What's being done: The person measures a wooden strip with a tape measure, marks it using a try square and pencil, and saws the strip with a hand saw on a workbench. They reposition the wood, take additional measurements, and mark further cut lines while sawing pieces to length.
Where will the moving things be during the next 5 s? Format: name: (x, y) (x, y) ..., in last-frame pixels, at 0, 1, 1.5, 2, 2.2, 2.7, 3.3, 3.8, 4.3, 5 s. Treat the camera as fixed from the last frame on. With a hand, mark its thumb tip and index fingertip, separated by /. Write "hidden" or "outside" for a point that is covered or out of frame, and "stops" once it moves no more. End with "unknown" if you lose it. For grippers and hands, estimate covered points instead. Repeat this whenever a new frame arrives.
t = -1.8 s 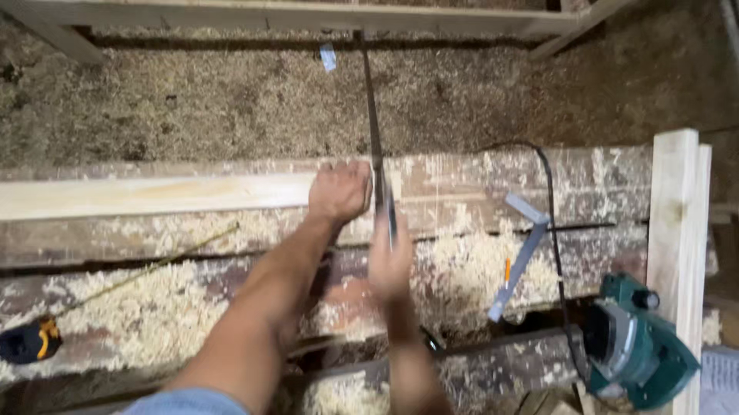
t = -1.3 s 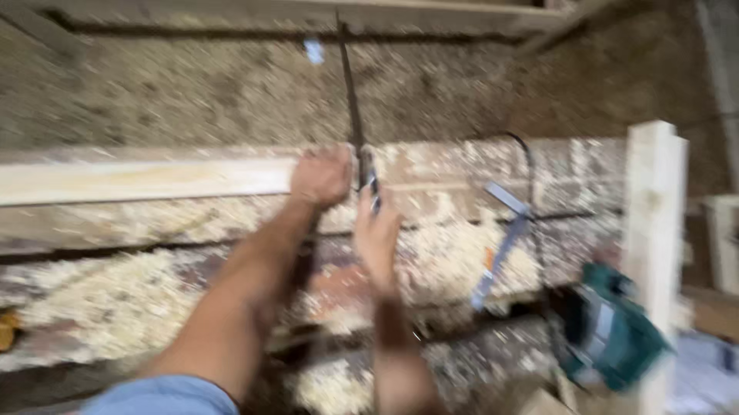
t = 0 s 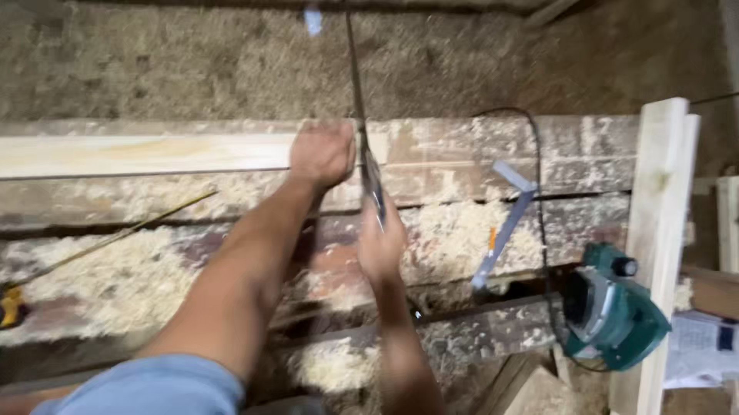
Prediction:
hand saw: (363, 136) (371, 244) (365, 232) (362, 175) (358, 204) (357, 217) (414, 197) stops
pale wooden strip: (150, 153) (135, 155) (154, 155) (184, 152) (189, 155) (181, 149) (116, 140) (118, 136) (103, 120) (114, 121)
small square wood block: (376, 148) (376, 148) (376, 148) (376, 148) (376, 148) (376, 148) (376, 148) (380, 120) (373, 35) (373, 35)
left hand: (351, 145)/(342, 141) (350, 141)/(341, 136) (345, 141)/(335, 136) (340, 145)/(331, 139) (340, 146)/(331, 138) (339, 138)/(330, 128) (311, 165)/(319, 146) (325, 151)/(318, 139) (328, 158)/(318, 136) (170, 140)/(110, 147)
right hand: (373, 215)/(371, 204) (383, 285)/(379, 265) (370, 287)/(374, 265) (356, 235)/(362, 209) (361, 270)/(366, 247) (364, 301)/(366, 278) (368, 279)/(394, 254) (371, 166)/(377, 149) (356, 179)/(376, 135) (327, 236)/(325, 208)

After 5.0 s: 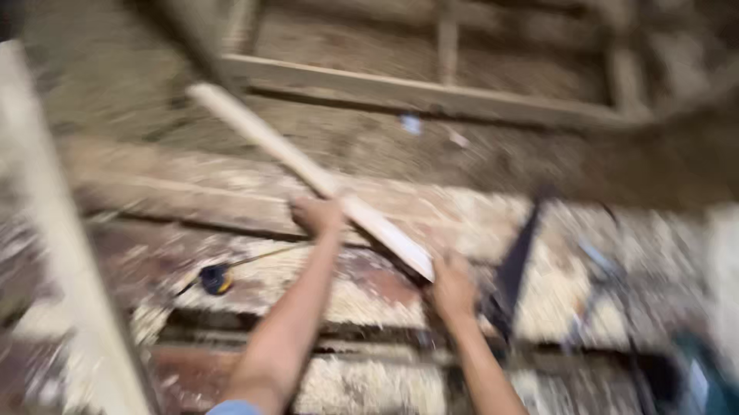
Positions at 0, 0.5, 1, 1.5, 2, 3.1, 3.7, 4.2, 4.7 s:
pale wooden strip: (312, 175) (423, 152) (594, 318) (631, 336) (639, 331) stops
pale wooden strip: (63, 236) hidden hidden hidden hidden (82, 264) (134, 276) (267, 232) (287, 191)
orange pencil: (581, 309) (581, 309) (581, 309) (581, 309) (567, 298) hidden hidden hidden hidden
left hand: (346, 192)/(305, 191) (438, 252)/(442, 237) (574, 328)/(577, 301) (560, 334)/(564, 323) (507, 311)/(502, 297) (164, 302)/(78, 290) (186, 254)/(172, 256) (319, 235)/(311, 223) (304, 256)/(310, 239)
right hand: (435, 284)/(438, 260) (444, 329)/(480, 301) (550, 376)/(574, 372) (589, 372)/(623, 375) (553, 298)/(558, 297) (237, 331)/(223, 324) (257, 376)/(268, 351) (419, 308)/(433, 277) (433, 236)/(447, 206)

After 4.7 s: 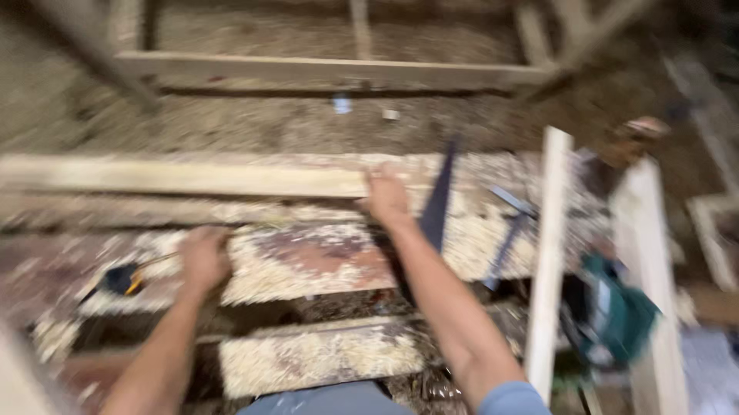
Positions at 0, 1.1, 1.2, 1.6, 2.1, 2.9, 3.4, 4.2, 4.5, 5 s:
pale wooden strip: (185, 178) (146, 184) (150, 187) (164, 188) (168, 193) (189, 193) (210, 195) (169, 195) (178, 198) (191, 198)
metal try square: (509, 239) (509, 239) (509, 239) (509, 239) (509, 239) (509, 239) (514, 239) (341, 225) stops
orange pencil: hidden hidden hidden hidden (381, 239) (389, 209) hidden hidden (380, 284) (368, 245)
left hand: (225, 245)/(230, 227) (291, 210)/(294, 180) (287, 212)/(289, 182) (288, 213)/(287, 181) (285, 216)/(280, 186) (360, 222)/(357, 204) (330, 219)/(335, 191) (343, 202)/(336, 169) (338, 202)/(332, 186) (341, 201)/(333, 187)
right hand: (355, 205)/(365, 173) (362, 194)/(354, 193) (369, 196)/(363, 197) (378, 210)/(367, 209) (387, 217)/(376, 212) (395, 200)/(390, 195) (481, 257)/(516, 272) (337, 271)/(335, 275) (370, 273)/(369, 273) (393, 222)/(382, 222)

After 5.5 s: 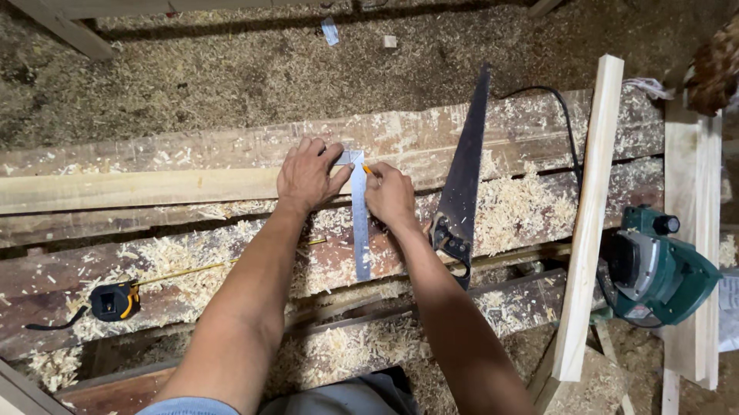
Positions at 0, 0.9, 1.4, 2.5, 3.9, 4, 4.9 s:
pale wooden strip: (590, 217) (590, 217) (592, 194) (618, 104) (525, 196) stops
pale wooden strip: (167, 187) (199, 184) (148, 185) (191, 181) (191, 181) (191, 181) (169, 180)
metal try square: (359, 205) (361, 203) (357, 204) (358, 202) (412, 235) (419, 235) (419, 229)
orange pencil: (368, 171) (520, 171) (548, 257) (609, 98) (449, 193) (468, 192) (484, 206)
left hand: (351, 168)/(339, 152) (350, 169)/(339, 150) (346, 165)/(334, 150) (347, 167)/(337, 148) (412, 196)/(408, 179) (420, 197)/(417, 178) (359, 190)/(345, 156)
right hand: (371, 176)/(370, 168) (523, 185)/(520, 181) (549, 264)/(555, 260) (616, 100)/(596, 105) (449, 201)/(449, 205) (463, 202)/(461, 206) (419, 255)/(436, 247)

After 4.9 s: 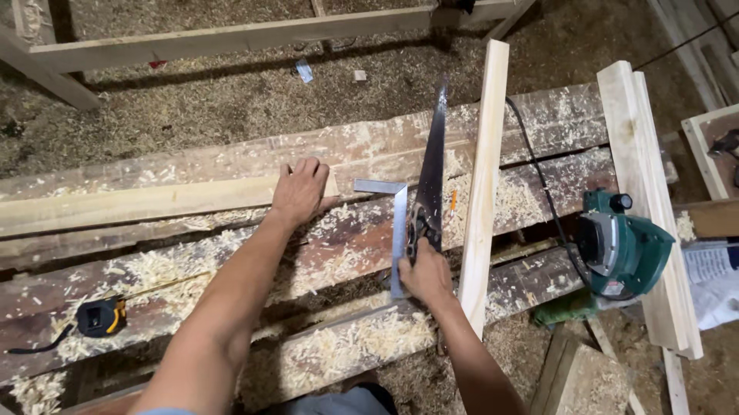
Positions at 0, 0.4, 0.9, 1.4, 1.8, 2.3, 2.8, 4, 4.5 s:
hand saw: (431, 184) (426, 190) (426, 190) (426, 190) (426, 190) (426, 190) (426, 190) (357, 200) (357, 217)
pale wooden strip: (484, 190) (483, 181) (439, 59) outside (522, 36) (514, 89) (492, 130) (482, 154) (482, 154)
pale wooden strip: (156, 202) (155, 204) (200, 204) (225, 210) (243, 214) (212, 203) (167, 204) (138, 202) (148, 199)
left hand: (338, 201)/(323, 171) (346, 196)/(331, 163) (361, 162)/(343, 136) (351, 185)/(336, 159) (351, 185)/(335, 153) (357, 164)/(337, 136) (333, 212)/(324, 167) (332, 177)/(324, 156) (328, 172)/(325, 160)
right hand: (402, 258)/(417, 249) (457, 270)/(495, 265) (435, 116)/(439, 110) outside/(457, 6) (512, 46)/(500, 55) (496, 125)/(489, 131) (482, 230)/(506, 207) (379, 272)/(378, 255) (375, 284)/(374, 268)

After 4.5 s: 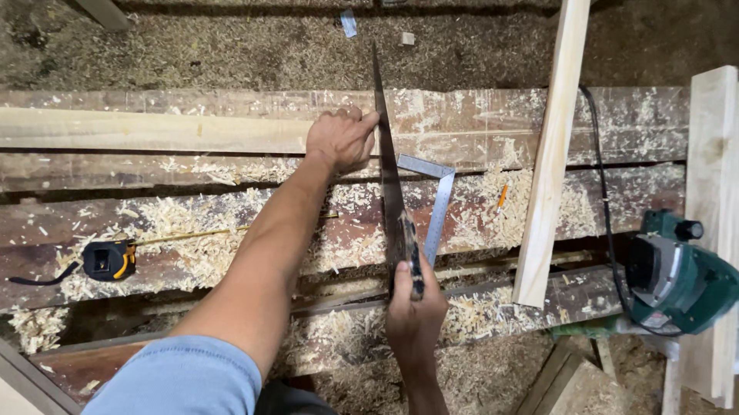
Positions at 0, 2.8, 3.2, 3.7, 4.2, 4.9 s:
hand saw: (391, 190) (381, 96) (381, 99) (380, 96) (377, 132) (383, 169)
pale wooden strip: (173, 133) (177, 139) (172, 140) (180, 143) (195, 143) (171, 143)
left hand: (368, 136)/(367, 122) (367, 138)/(357, 131) (367, 140)/(358, 133) (366, 149)/(359, 143) (367, 144)/(357, 138) (365, 140)/(355, 134)
right hand: (404, 267)/(404, 249) (389, 157)/(389, 160) (386, 184)/(376, 187) (388, 184)/(392, 174) (387, 219)/(388, 206) (382, 231)/(379, 226)

